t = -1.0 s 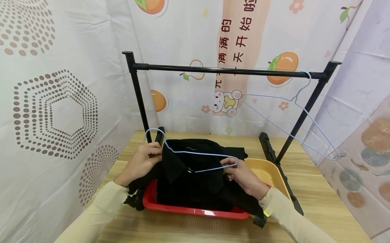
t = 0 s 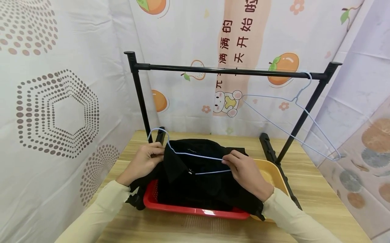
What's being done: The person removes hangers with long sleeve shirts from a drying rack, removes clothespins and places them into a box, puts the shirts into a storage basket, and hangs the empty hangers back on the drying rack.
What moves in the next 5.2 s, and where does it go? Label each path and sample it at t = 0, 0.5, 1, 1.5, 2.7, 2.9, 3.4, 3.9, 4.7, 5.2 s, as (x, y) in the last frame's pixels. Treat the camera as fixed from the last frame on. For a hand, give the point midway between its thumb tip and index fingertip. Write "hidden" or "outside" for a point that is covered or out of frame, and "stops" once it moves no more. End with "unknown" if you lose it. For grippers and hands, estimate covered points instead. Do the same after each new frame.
light blue wire hanger: (181, 163) (185, 163) (196, 160) (208, 158) (225, 155) (225, 154) (229, 151) (231, 148) (238, 142) (246, 135)
left hand: (163, 160) (166, 160) (166, 160) (162, 160) (157, 164) (158, 166) (161, 175) (162, 180) (151, 173) (151, 177)
right hand: (222, 163) (230, 163) (243, 161) (252, 159) (269, 163) (270, 162) (274, 161) (274, 160) (282, 157) (291, 154)

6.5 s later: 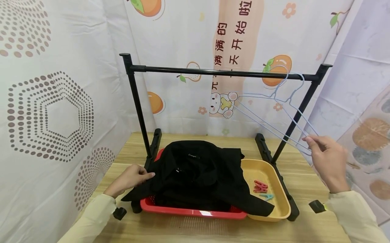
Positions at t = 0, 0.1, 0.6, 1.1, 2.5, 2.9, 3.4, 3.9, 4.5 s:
left hand: (147, 179) (147, 179) (148, 179) (146, 179) (138, 181) (159, 181) (162, 194) (161, 155) (163, 152)
right hand: (308, 139) (307, 140) (305, 143) (306, 153) (255, 201) (224, 178) (217, 196) (233, 159) (232, 157)

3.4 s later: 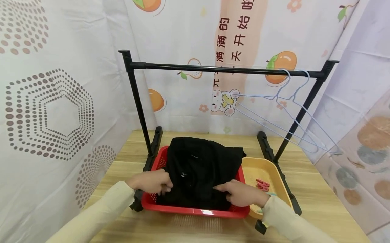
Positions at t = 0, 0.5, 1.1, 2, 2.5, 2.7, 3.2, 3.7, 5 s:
left hand: (163, 193) (161, 153) (164, 150) (160, 160) (158, 191) (159, 196) (162, 156) (173, 151) unknown
right hand: (218, 195) (235, 157) (233, 156) (224, 160) (224, 200) (224, 200) (231, 163) (230, 154) unknown

